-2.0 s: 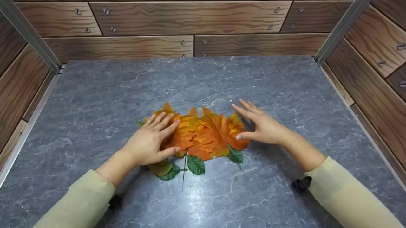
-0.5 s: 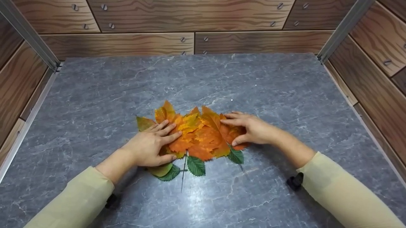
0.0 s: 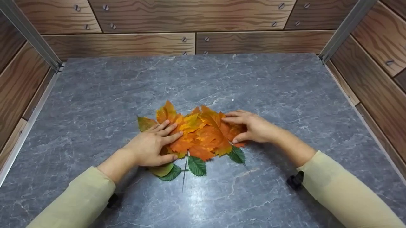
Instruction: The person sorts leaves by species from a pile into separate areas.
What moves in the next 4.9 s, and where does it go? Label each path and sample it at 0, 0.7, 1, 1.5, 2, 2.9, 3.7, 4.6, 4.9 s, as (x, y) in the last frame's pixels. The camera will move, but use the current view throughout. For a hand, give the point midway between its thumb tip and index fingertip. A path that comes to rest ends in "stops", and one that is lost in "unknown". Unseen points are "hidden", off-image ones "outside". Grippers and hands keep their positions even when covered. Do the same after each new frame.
orange maple leaf: (221, 129) (224, 125) (225, 124) (226, 122) (228, 118) (236, 103) (259, 62) (267, 66) (265, 70)
right hand: (232, 133) (233, 128) (235, 126) (240, 119) (244, 112) (254, 105) (277, 70) (282, 71) (280, 74)

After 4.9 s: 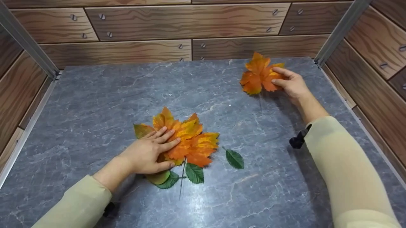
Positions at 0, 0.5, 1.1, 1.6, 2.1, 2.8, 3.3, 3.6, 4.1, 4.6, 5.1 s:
orange maple leaf: (261, 75) (258, 80) (259, 82) stops
right hand: (276, 79) (275, 84) (275, 85) (275, 86) (283, 82) (270, 77) (249, 102) (237, 121) (224, 144) (217, 149) (211, 145)

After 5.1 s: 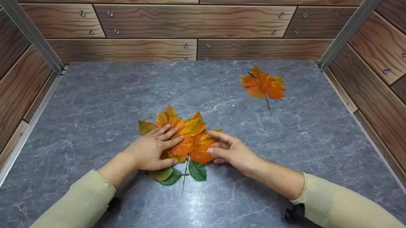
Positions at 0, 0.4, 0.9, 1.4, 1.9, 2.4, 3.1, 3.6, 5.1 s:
orange maple leaf: (193, 139) (193, 139) (193, 138) (193, 138) (196, 136) (203, 133) (222, 112) (229, 89) (223, 79)
right hand: (214, 144) (210, 142) (207, 144) (207, 143) (210, 140) (219, 134) (236, 117) (244, 94) (238, 80)

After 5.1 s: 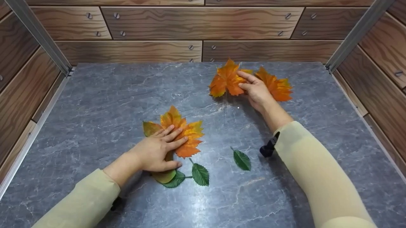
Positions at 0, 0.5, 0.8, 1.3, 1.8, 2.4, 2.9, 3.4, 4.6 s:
right hand: (243, 82) (242, 86) (240, 88) (239, 88) (246, 86) (236, 105) (235, 108) (235, 109) unknown

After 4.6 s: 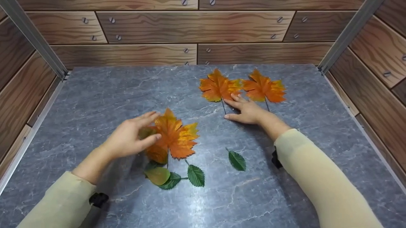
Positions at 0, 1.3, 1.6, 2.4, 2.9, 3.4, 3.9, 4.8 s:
orange maple leaf: (171, 135) (172, 136) (175, 136) (179, 123) (176, 101) (173, 91) (175, 87) (177, 93)
left hand: (169, 127) (171, 124) (173, 122) (184, 109) (181, 98) (177, 86) (178, 87) (179, 93)

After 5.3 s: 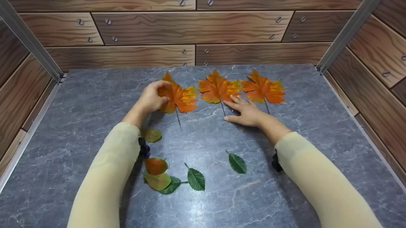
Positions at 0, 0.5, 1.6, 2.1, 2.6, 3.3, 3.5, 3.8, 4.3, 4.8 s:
small green-orange oval leaf: (152, 135) (152, 135) (152, 135) (152, 135) (152, 135) (152, 135) (152, 135) (147, 134) (148, 129) (135, 119)
left hand: (177, 96) (177, 94) (174, 92) (166, 88) (162, 91) (165, 127) (164, 134) (162, 138) (158, 132) (145, 119)

